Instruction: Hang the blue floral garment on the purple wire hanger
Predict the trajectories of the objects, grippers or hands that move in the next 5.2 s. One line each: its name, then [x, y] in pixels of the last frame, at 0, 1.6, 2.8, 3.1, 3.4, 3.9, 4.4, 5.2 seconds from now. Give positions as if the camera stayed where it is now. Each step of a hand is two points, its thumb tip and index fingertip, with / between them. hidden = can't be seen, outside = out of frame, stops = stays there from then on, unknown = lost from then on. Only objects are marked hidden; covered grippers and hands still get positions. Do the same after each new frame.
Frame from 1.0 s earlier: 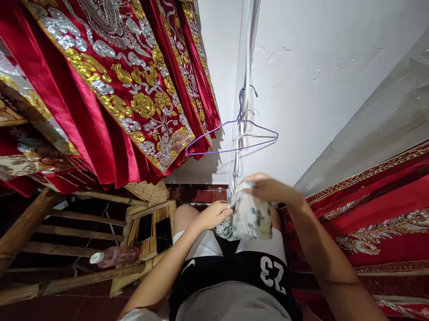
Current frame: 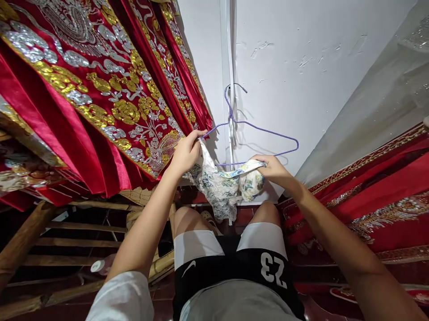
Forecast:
blue floral garment: [223, 185] [238, 178] [208, 187] [222, 165] [222, 179] [221, 180] [225, 175] [232, 167]
purple wire hanger: [238, 141] [229, 135] [227, 153] [242, 120] [228, 138] [232, 137] stops
left hand: [199, 144]/[207, 140] [197, 132]/[197, 135] [211, 155]/[220, 154] unknown

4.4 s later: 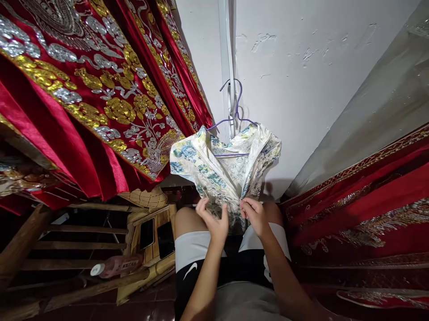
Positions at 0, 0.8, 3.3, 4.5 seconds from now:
blue floral garment: [226, 174] [233, 166] [268, 234] [229, 178]
purple wire hanger: [233, 135] [233, 135] [233, 135] [247, 138]
left hand: [223, 203]/[209, 199] [243, 199]/[246, 195] [262, 224]/[251, 231] [200, 145]/[203, 128]
right hand: [238, 200]/[241, 211] [245, 133]/[245, 147] [288, 244]/[271, 232] [264, 160]/[272, 166]

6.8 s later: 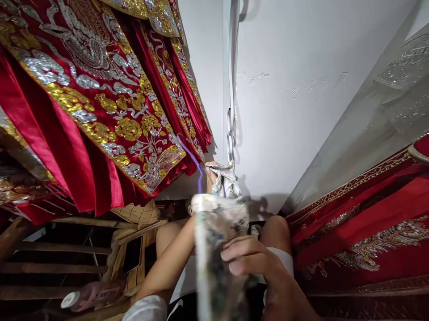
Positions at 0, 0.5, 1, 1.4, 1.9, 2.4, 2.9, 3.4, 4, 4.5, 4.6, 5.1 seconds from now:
blue floral garment: hidden hidden [218, 188] [216, 188] [228, 186] [229, 182] [224, 189] [218, 182] [236, 184] [232, 203] [237, 205] [234, 235]

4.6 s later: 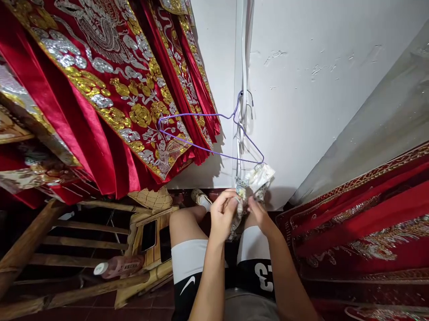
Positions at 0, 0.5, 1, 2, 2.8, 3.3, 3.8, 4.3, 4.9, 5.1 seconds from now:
blue floral garment: [248, 192] [244, 220] [247, 214] [235, 186] [245, 170] [246, 174] [245, 174] [228, 198] [233, 180] [240, 167]
purple wire hanger: [218, 136] [218, 136] [218, 136] [240, 143] [239, 136] [234, 134] [239, 133] [195, 159] [255, 149] [261, 134]
left hand: [236, 198]/[240, 200] [241, 203]/[237, 217] [237, 210]/[238, 201] [201, 159]/[203, 163] [211, 135]/[218, 132] [211, 130]/[203, 140] [209, 136]/[206, 146] [191, 129]/[196, 150] unknown

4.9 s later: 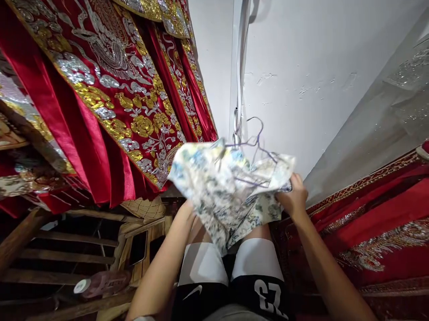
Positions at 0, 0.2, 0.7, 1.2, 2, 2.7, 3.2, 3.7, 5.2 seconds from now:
blue floral garment: [228, 189] [235, 177] [224, 176] [229, 188] [229, 189] [228, 189] [233, 184] [232, 180] [244, 182]
purple wire hanger: [249, 160] [255, 146] [242, 147] [241, 151] stops
right hand: [274, 187]/[277, 174] [276, 171]/[283, 163] [270, 169]/[276, 155] [245, 224]/[246, 224] [240, 220]/[247, 230] [241, 228]/[240, 236] [236, 230]/[237, 240] [246, 165]/[247, 172] [242, 208]/[243, 217]

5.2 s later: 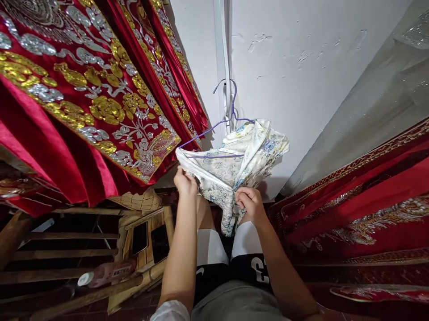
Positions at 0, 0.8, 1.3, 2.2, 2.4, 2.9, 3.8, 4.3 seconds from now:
blue floral garment: [238, 169] [229, 207] [227, 228] [227, 188] [228, 185] [225, 181] [246, 182] [235, 176]
purple wire hanger: [225, 137] [225, 137] [225, 137] [225, 137] [225, 137] [243, 141] [232, 133] [232, 131]
right hand: [236, 195]/[238, 205] [248, 194]/[244, 204] [230, 218]/[234, 216] [260, 159]/[260, 161] [262, 161]/[261, 162] [252, 171]/[245, 168] [262, 154]/[260, 153] unknown

